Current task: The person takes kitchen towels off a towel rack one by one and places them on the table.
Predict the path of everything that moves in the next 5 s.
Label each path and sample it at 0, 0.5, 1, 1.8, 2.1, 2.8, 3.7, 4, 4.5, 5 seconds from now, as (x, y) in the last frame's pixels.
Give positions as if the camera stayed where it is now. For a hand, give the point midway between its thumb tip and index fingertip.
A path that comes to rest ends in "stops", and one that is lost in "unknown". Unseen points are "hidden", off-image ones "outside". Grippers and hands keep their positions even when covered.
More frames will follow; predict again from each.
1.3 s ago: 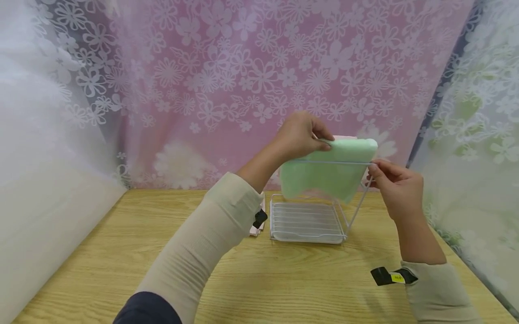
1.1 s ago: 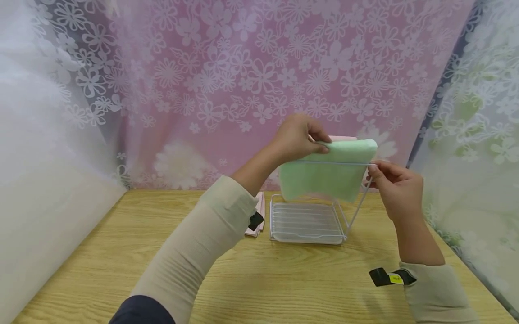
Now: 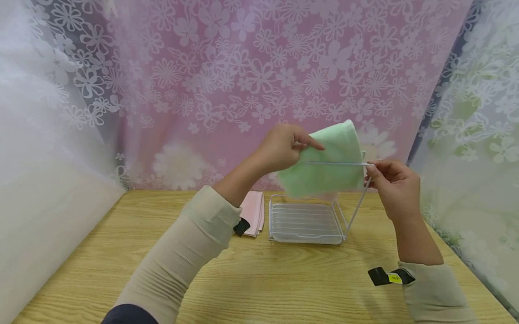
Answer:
light green towel: (324, 161) (324, 149) (320, 142) (308, 135) (297, 133) (275, 138) (240, 145) (229, 148) (217, 164) (213, 184)
left hand: (318, 147) (314, 145) (308, 141) (283, 140) (272, 139) (250, 138) (221, 137) (212, 140) (205, 151) (203, 170)

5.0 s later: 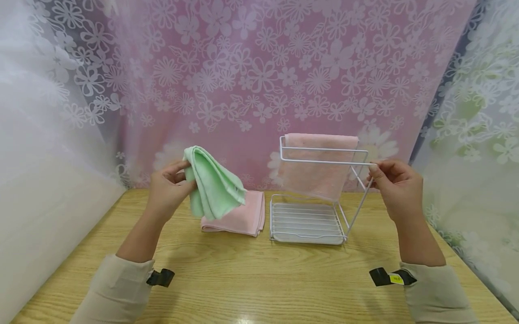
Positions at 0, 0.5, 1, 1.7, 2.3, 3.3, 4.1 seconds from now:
light green towel: (214, 184) (197, 200) (187, 200) (188, 190) (178, 202) (174, 210) (174, 211)
left hand: (204, 169) (195, 184) (184, 180) (188, 169) (172, 188) (164, 209) (166, 202)

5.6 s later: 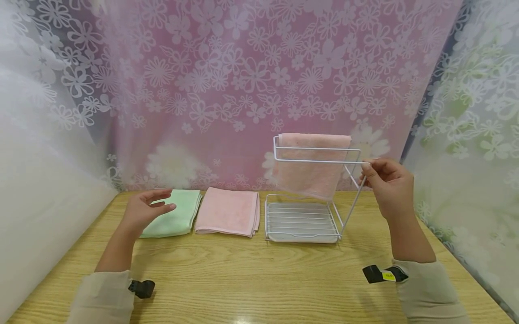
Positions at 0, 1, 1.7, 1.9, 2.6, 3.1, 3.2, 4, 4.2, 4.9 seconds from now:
left hand: (180, 198) (196, 194) (212, 192) (218, 188) (239, 178) (253, 173) (255, 171) (274, 156) (279, 153) (294, 144)

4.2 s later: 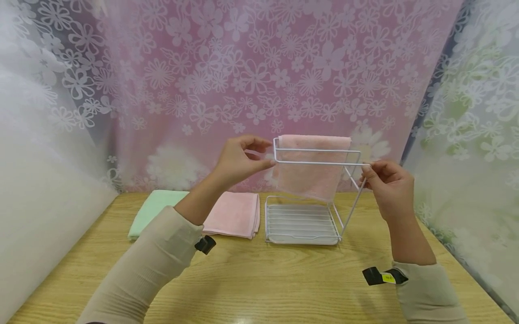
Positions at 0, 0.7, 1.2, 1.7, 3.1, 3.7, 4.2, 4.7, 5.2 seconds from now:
pink towel: (311, 167) (311, 167) (311, 167) (311, 167) (309, 164) (312, 160) (313, 159) (312, 158) (314, 148)
left hand: (279, 154) (294, 145) (307, 142) (311, 139) (314, 137) (316, 133) (313, 134) stops

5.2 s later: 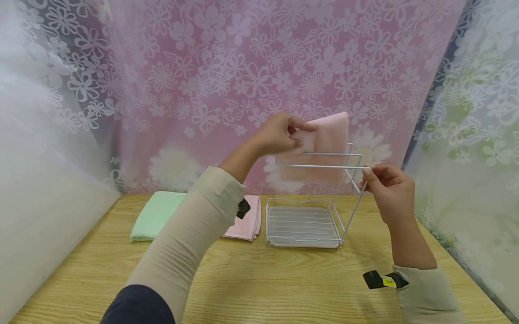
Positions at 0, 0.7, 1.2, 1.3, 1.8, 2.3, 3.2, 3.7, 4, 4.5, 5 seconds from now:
pink towel: (315, 150) (313, 134) (310, 134) (309, 134) (302, 134) (290, 138) (275, 145) (265, 147) (253, 150) (236, 161) (221, 173)
left hand: (313, 137) (303, 135) (299, 139) (298, 139) (287, 143) (272, 150) (254, 158) (241, 161) (231, 162) (217, 164) (207, 168)

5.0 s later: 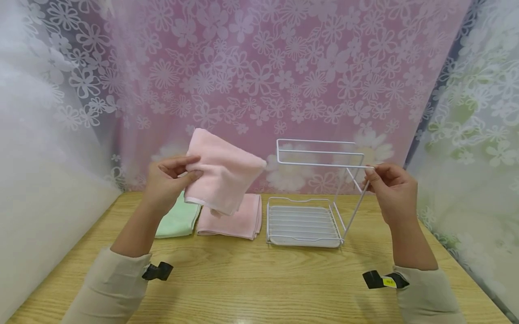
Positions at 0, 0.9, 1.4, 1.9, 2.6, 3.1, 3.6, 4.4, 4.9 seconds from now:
pink towel: (222, 171) (224, 200) (237, 219) (246, 233) (235, 237) (222, 239) (209, 244) (195, 253) (194, 255)
left hand: (208, 167) (214, 192) (232, 210) (243, 219) (224, 224) (210, 227) (193, 229) (178, 235) (176, 239)

